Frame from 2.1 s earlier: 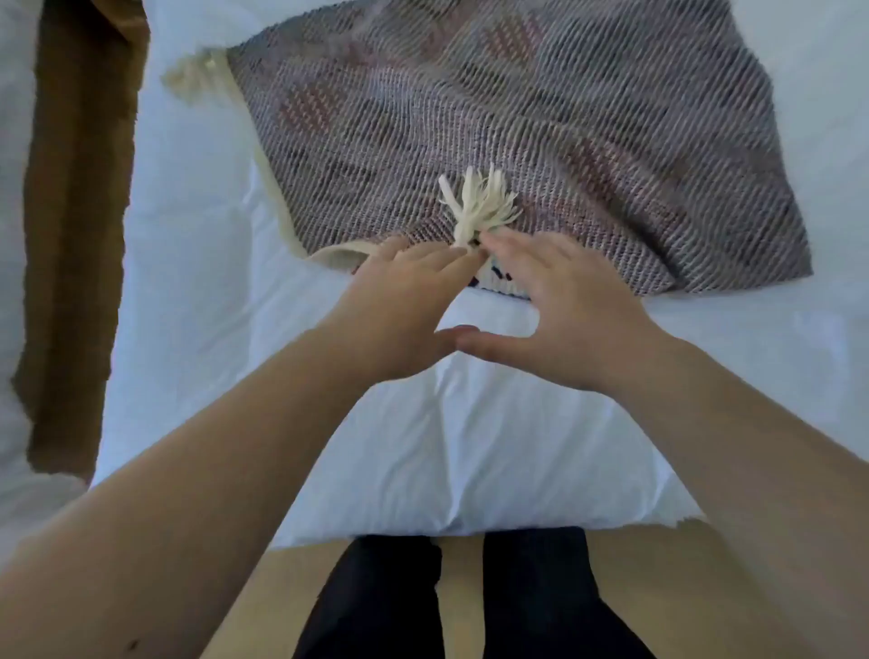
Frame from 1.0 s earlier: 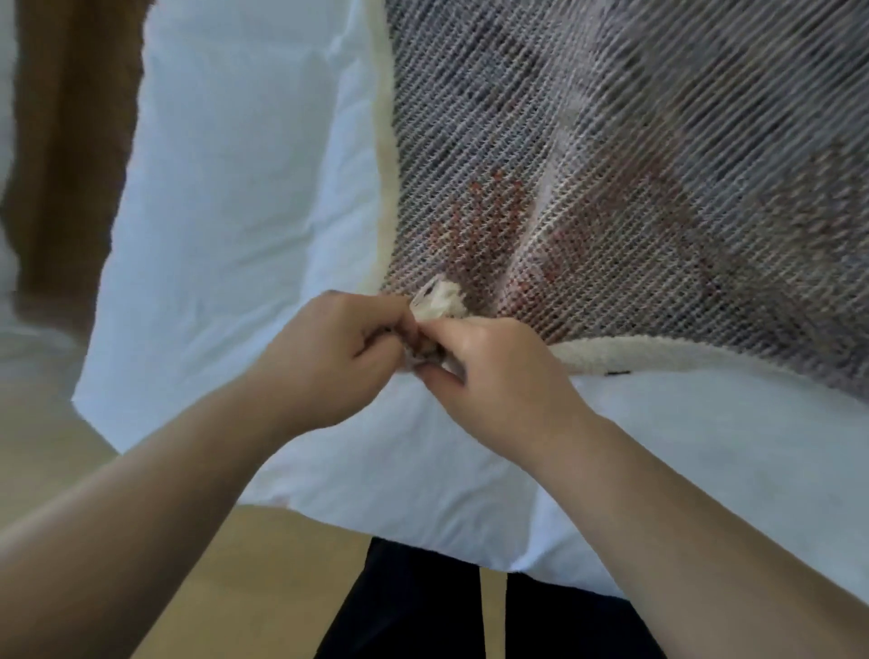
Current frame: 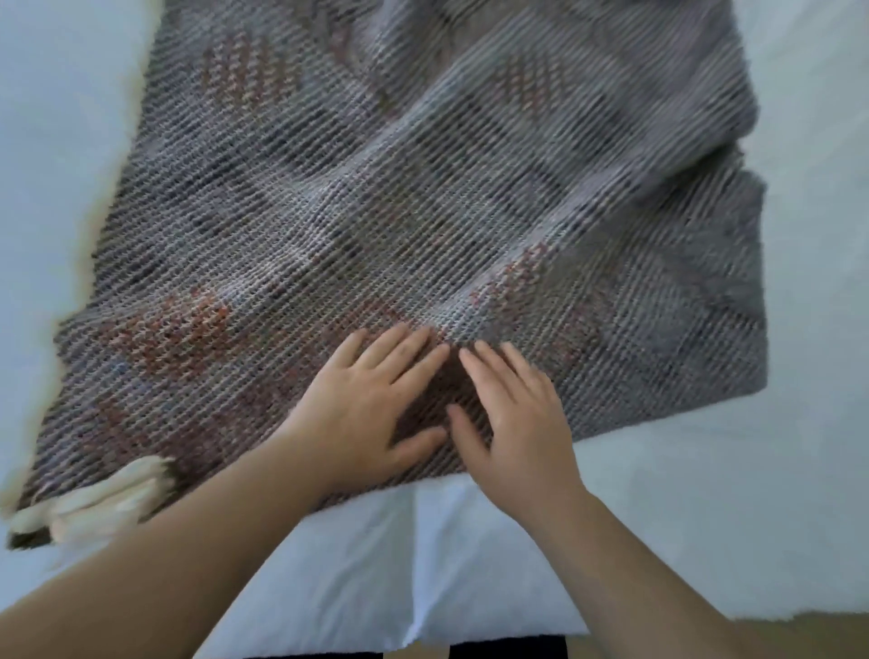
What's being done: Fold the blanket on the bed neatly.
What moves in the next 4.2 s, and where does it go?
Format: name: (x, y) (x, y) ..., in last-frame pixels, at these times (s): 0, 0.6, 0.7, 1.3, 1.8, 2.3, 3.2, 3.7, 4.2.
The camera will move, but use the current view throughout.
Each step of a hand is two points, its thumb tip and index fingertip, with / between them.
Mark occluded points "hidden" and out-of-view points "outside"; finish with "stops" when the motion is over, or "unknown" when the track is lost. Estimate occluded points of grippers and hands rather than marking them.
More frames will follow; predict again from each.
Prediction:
patterned knit blanket with tassels: (421, 217) (694, 247) (693, 241) (687, 270) (663, 244) (588, 201) (685, 142) (652, 161) (680, 144)
left hand: (442, 428)/(433, 352) (706, 388)/(691, 337) (698, 384)/(687, 341) (758, 436)/(761, 433) (746, 409)/(742, 357) (732, 259)/(721, 199) (790, 139)/(797, 76) (744, 179)/(728, 143) (766, 160)/(763, 94)
right hand: (453, 407)/(463, 353) (711, 374)/(719, 337) (708, 372)/(713, 337) (806, 439)/(790, 415) (768, 399)/(753, 391) (773, 210)/(764, 194) (852, 115)/(851, 105) (766, 160)/(782, 145) (838, 78)/(868, 41)

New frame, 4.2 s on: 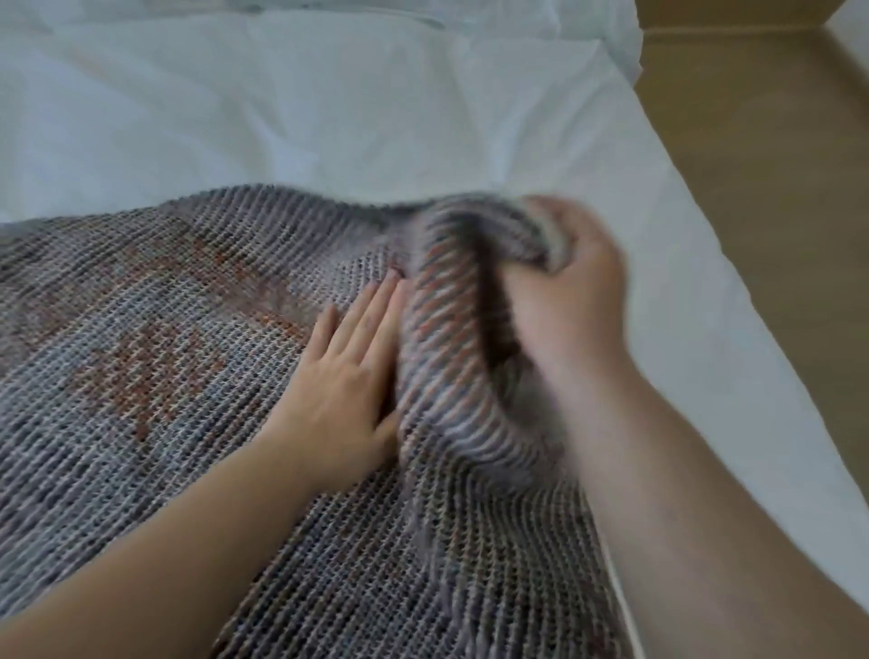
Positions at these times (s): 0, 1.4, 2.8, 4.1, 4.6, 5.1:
patterned knit blanket with tassels: (258, 421) (350, 380) (370, 483) (395, 485) (281, 529) (122, 589)
left hand: (430, 391)/(411, 287) (557, 399)/(527, 335) outside/(667, 653) outside outside outside
right hand: (487, 255)/(500, 205) (559, 410)/(578, 363) outside outside outside outside

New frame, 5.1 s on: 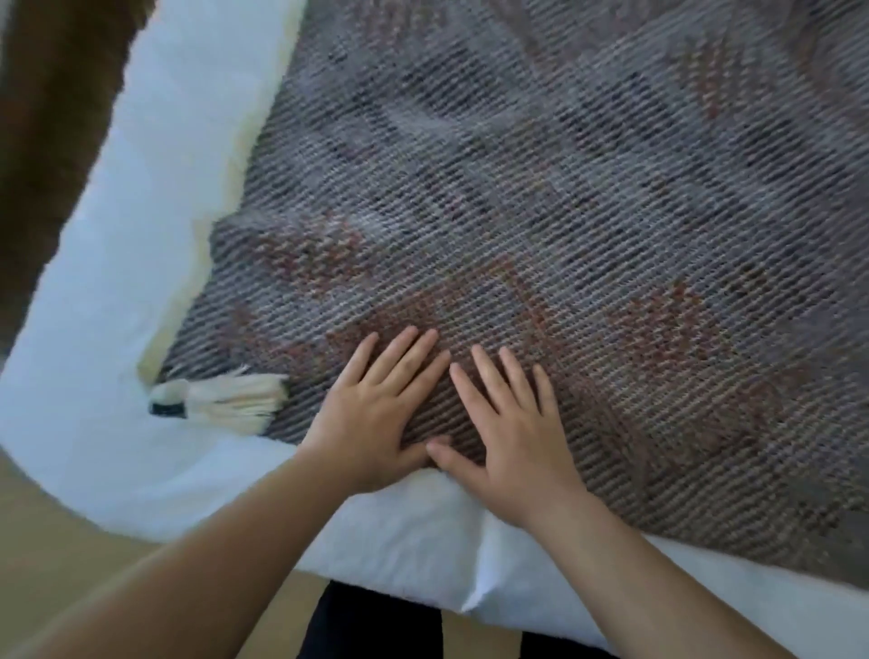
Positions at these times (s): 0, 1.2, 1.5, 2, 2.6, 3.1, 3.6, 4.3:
patterned knit blanket with tassels: (570, 245) (482, 201) (515, 199) (515, 199) (515, 199) (515, 199) (486, 174) (474, 143)
left hand: (441, 438)/(437, 358) (136, 341)/(173, 282) (50, 282)/(93, 207) (55, 154)/(133, 113) outside outside outside outside
right hand: (430, 438)/(455, 373) (144, 336)/(213, 298) (25, 265)/(149, 237) (37, 135)/(166, 140) outside/(193, 26) outside/(362, 32) (318, 6)/(341, 21) outside

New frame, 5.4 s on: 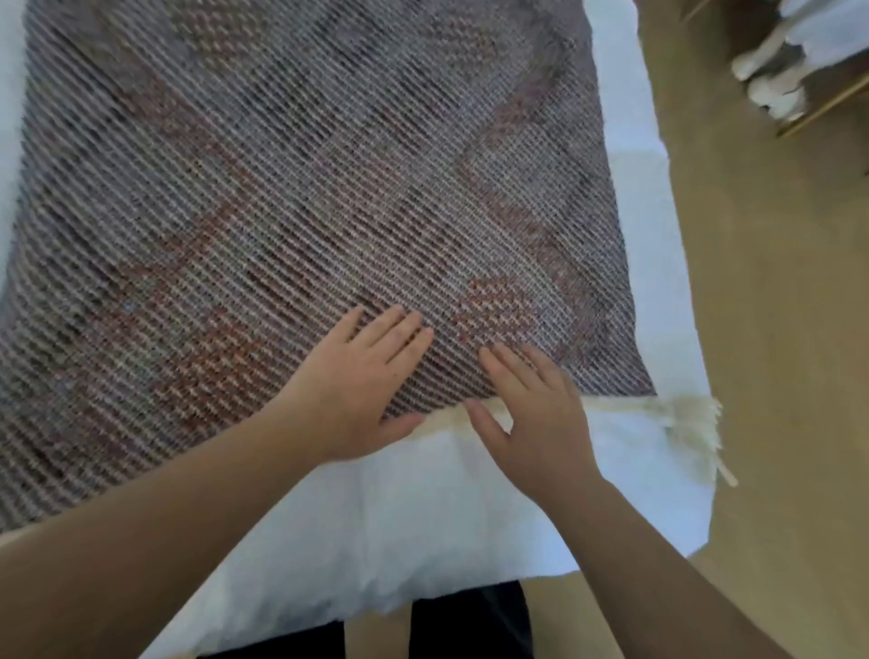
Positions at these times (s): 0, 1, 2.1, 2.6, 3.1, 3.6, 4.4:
patterned knit blanket with tassels: (339, 190) (379, 214) (368, 155) (363, 71) (353, 70) (343, 99) (354, 94)
left hand: (426, 408)/(419, 326) (578, 459)/(570, 427) (159, 247)/(162, 243) outside (325, 124)/(306, 62) (164, 100)/(113, 52) (277, 103)/(240, 49)
right hand: (474, 398)/(488, 353) (656, 478)/(621, 452) (578, 309)/(569, 283) outside/(616, 38) (388, 131)/(399, 81) (480, 119)/(509, 75) (448, 128)/(470, 85)

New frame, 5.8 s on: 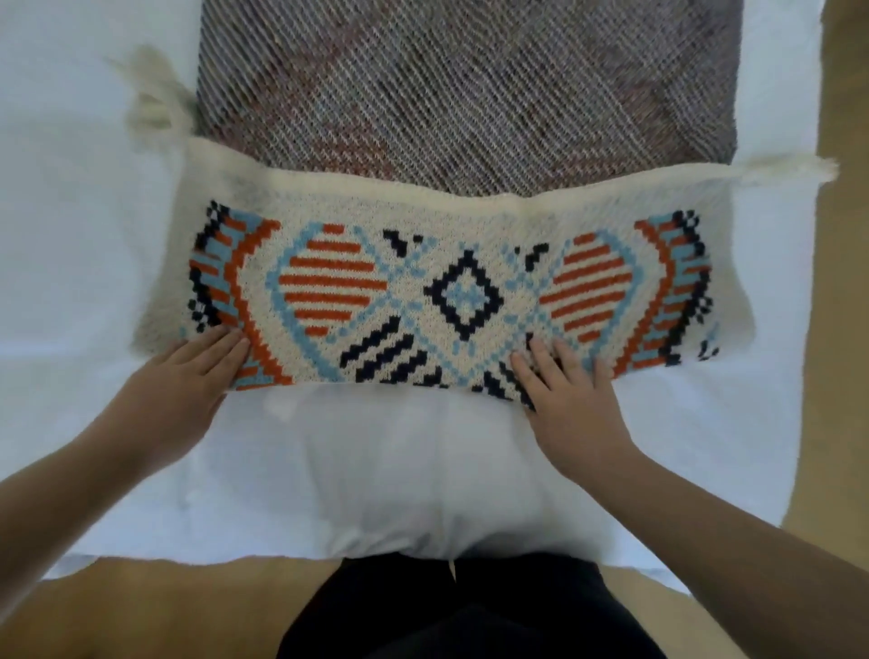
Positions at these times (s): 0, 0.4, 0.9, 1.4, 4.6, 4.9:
patterned knit blanket with tassels: (462, 190) (451, 250) (454, 208) (455, 138) hidden hidden
left hand: (202, 402)/(224, 343) (295, 486)/(279, 396) (260, 241)/(242, 247) outside unknown
right hand: (534, 415)/(526, 358) (485, 488)/(504, 447) (615, 288)/(625, 300) outside unknown

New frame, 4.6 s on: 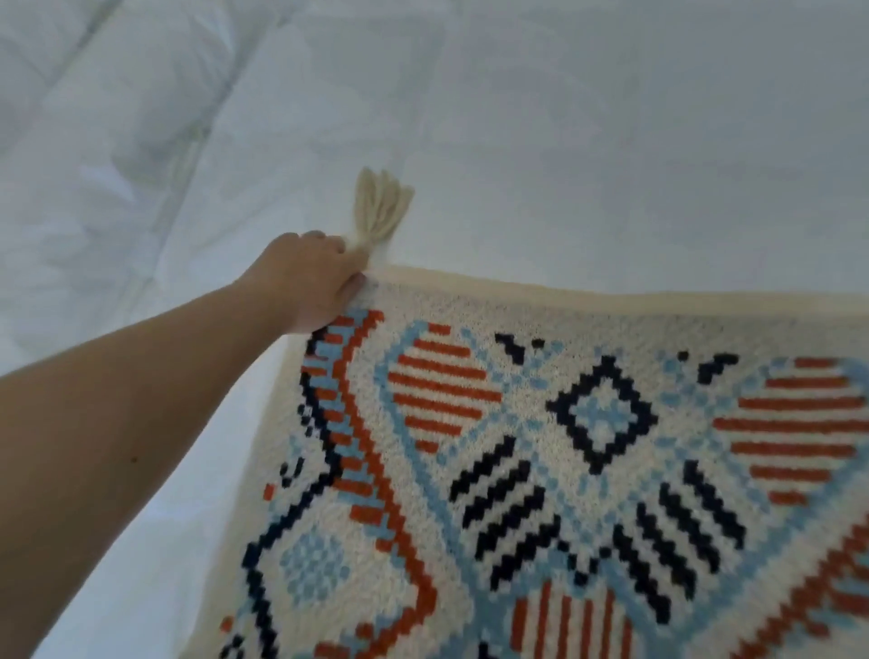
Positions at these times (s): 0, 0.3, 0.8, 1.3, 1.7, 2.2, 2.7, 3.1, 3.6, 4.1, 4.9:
patterned knit blanket with tassels: hidden hidden hidden hidden (560, 504) (577, 530) (637, 553) (688, 542) (824, 478) (844, 481) (600, 500)

